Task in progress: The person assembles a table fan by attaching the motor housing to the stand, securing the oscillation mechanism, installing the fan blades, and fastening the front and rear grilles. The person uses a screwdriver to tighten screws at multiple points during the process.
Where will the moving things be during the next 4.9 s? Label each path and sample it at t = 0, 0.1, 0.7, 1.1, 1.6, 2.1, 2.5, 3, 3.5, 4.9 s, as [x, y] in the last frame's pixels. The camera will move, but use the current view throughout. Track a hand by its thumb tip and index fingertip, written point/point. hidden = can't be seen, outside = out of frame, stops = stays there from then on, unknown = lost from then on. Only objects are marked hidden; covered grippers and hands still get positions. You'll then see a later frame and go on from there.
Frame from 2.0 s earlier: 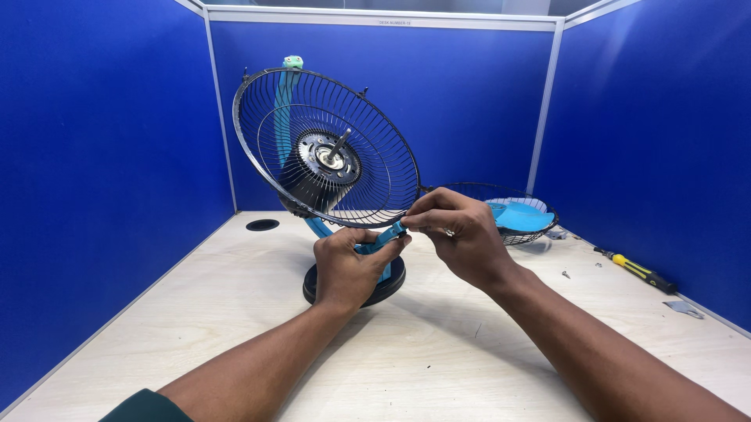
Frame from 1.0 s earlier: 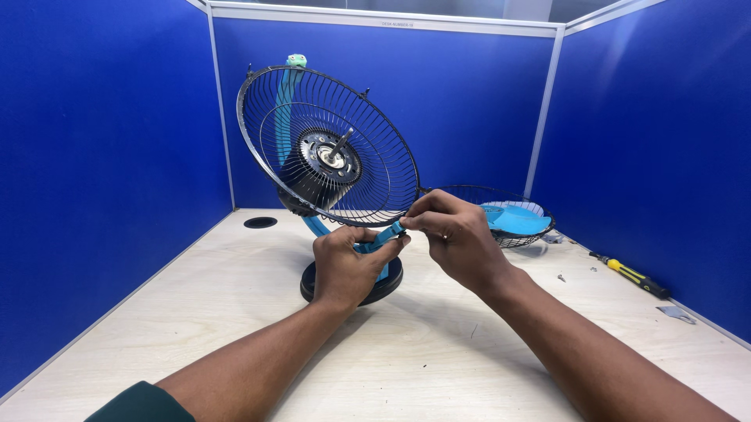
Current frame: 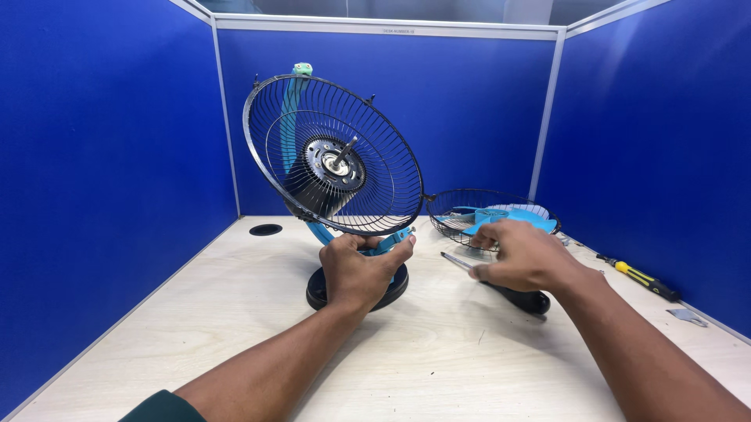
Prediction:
black-handled screwdriver: [507, 290] [498, 283] [503, 224] [513, 214] [498, 215] [490, 185] [482, 179] [484, 184] [478, 171] [477, 181]
left hand: [410, 242]/[390, 256] [410, 242]/[390, 256] [410, 236]/[388, 247] [403, 234]/[381, 243] [402, 234]/[380, 242] stops
right hand: [478, 275]/[481, 244] [494, 295]/[489, 257] [527, 224]/[526, 213] [539, 218]/[544, 204] [522, 219]/[527, 206] [509, 167]/[516, 153] [501, 150]/[510, 148] [503, 149]/[516, 165] [493, 145]/[505, 158] [487, 146]/[507, 160]

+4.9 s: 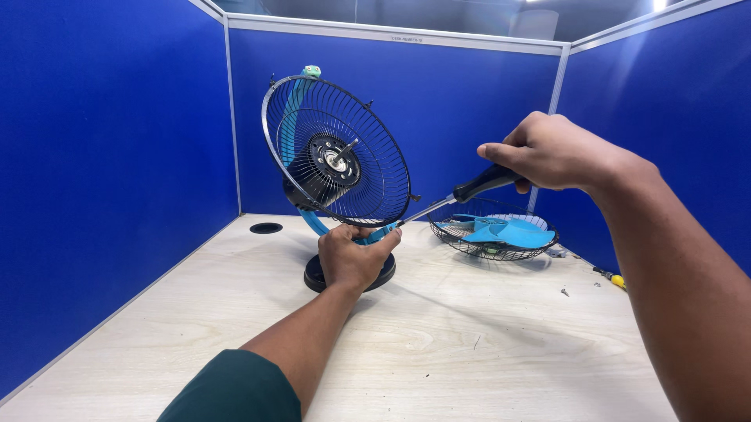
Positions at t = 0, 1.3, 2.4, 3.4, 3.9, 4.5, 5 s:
black-handled screwdriver: [476, 186] [478, 191] [479, 184] [480, 215] [484, 219] [476, 203] [466, 185]
right hand: [487, 152]/[506, 167] [493, 165]/[504, 175] [496, 178]/[506, 169] [506, 195]/[523, 228] [514, 195]/[532, 238] [501, 181]/[516, 193] [486, 161]/[493, 163]

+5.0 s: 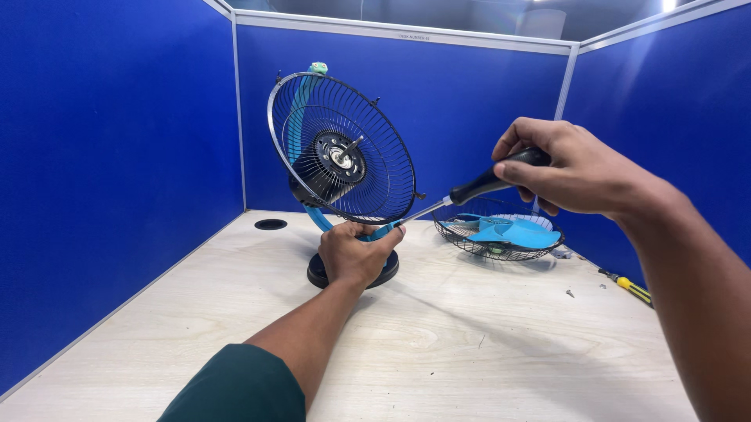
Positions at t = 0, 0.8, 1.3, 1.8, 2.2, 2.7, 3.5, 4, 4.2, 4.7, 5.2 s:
black table fan with blue arm and rear grille: [336, 171] [335, 172] [337, 171] [336, 171] [336, 174] [346, 173] [357, 184] [366, 191] [378, 194] [384, 197] [395, 189]
black-handled screwdriver: [474, 189] [468, 187] [467, 185] [468, 185] [474, 193] [511, 229] [466, 262] stops
left hand: [400, 233]/[382, 244] [401, 233]/[381, 242] [402, 234]/[380, 243] [402, 233]/[382, 243] [401, 234]/[380, 244] [408, 240]/[381, 250] [409, 271]/[407, 245] [413, 281]/[416, 254] [414, 275]/[419, 245] [412, 279]/[420, 253] [415, 278]/[422, 257]
right hand: [495, 165]/[501, 166] [477, 142]/[494, 167] [489, 171]/[497, 158] [479, 160]/[500, 164] [495, 157]/[506, 182] [532, 211]/[535, 218] [460, 273]/[467, 256] [448, 228]/[448, 236] [476, 187]/[475, 195] [457, 225]/[459, 222] [439, 246]/[447, 242]

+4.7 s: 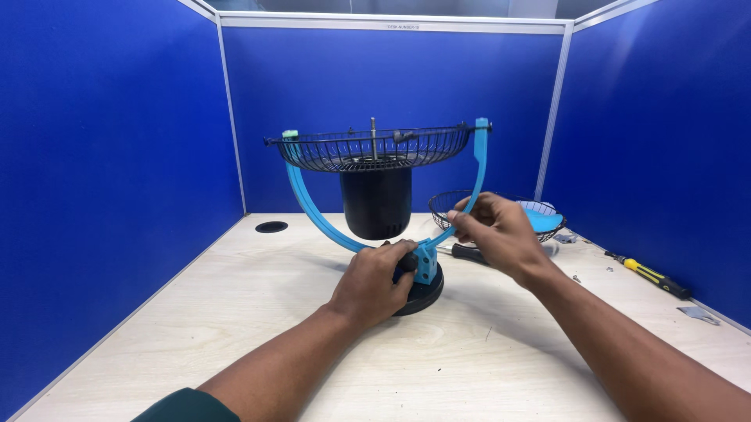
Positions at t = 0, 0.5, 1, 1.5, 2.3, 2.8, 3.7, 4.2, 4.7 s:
black table fan with blue arm and rear grille: [377, 193] [387, 184] [399, 174] [396, 172] [397, 165] [417, 173] [410, 177] [418, 173] [418, 173]
left hand: [411, 275]/[416, 248] [413, 274]/[419, 252] [414, 275]/[419, 250] [414, 275]/[418, 250] [367, 268]/[354, 276] [353, 277]/[359, 246] [429, 270]/[413, 257] [420, 256]/[398, 243] [423, 250]/[386, 232]
right hand: [453, 217]/[454, 214] [436, 239]/[443, 234] [479, 179]/[481, 181] [446, 241]/[447, 239] [430, 239]/[437, 254] [459, 233]/[445, 245] [432, 216]/[421, 217] [442, 228]/[432, 228] [438, 238]/[431, 242]

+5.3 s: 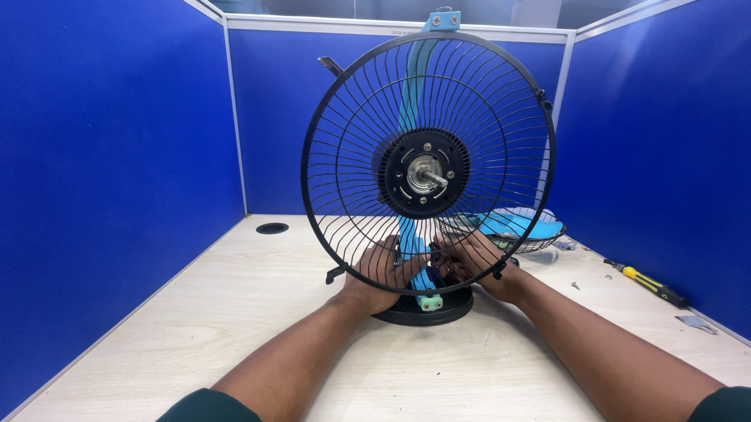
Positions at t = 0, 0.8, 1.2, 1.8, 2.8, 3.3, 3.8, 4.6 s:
black table fan with blue arm and rear grille: [424, 179] [422, 177] [418, 176] [417, 179] [409, 176] [375, 170] [360, 164] [362, 166]
blue five-blade fan propeller: [508, 224] [508, 224] [508, 224] [508, 224] [491, 209] [502, 187] [503, 180] [503, 171]
left hand: [429, 257]/[391, 238] [426, 256]/[390, 239] [426, 261]/[405, 238] [408, 251]/[392, 243] [395, 250]/[381, 244] [368, 235]/[354, 230] [349, 230]/[334, 227] [430, 251]/[400, 226]
right hand: [439, 236]/[434, 261] [443, 240]/[435, 251] [437, 245]/[434, 254] [449, 231]/[444, 252] [509, 214]/[506, 204] [534, 190]/[528, 179] [561, 177]/[553, 174] [567, 157]/[555, 159]

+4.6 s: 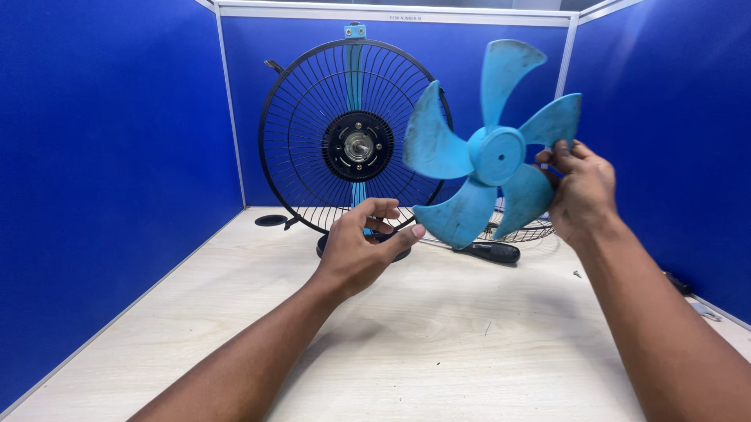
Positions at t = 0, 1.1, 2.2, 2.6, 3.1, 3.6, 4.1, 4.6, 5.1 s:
blue five-blade fan propeller: [498, 155] [362, 148] [365, 149] [363, 149] stops
pale green blade cap nut: [492, 229] [492, 229] [492, 229] [492, 229] [492, 229] [492, 229] [490, 215] [489, 203] [406, 132]
left hand: [423, 234]/[395, 211] [352, 165]/[348, 159] [361, 172]/[332, 188] [318, 159]/[244, 110] [343, 167]/[256, 111] [344, 167]/[255, 128] [347, 166]/[263, 138] [346, 165]/[266, 140] [344, 163]/[261, 137]
right hand: [562, 139]/[550, 141] [376, 156]/[384, 148] [378, 154]/[380, 150] [375, 152]/[381, 142] [370, 155]/[378, 146] [474, 180]/[462, 170] [490, 233]/[489, 226] [484, 211]/[487, 197] [395, 140]/[411, 121]

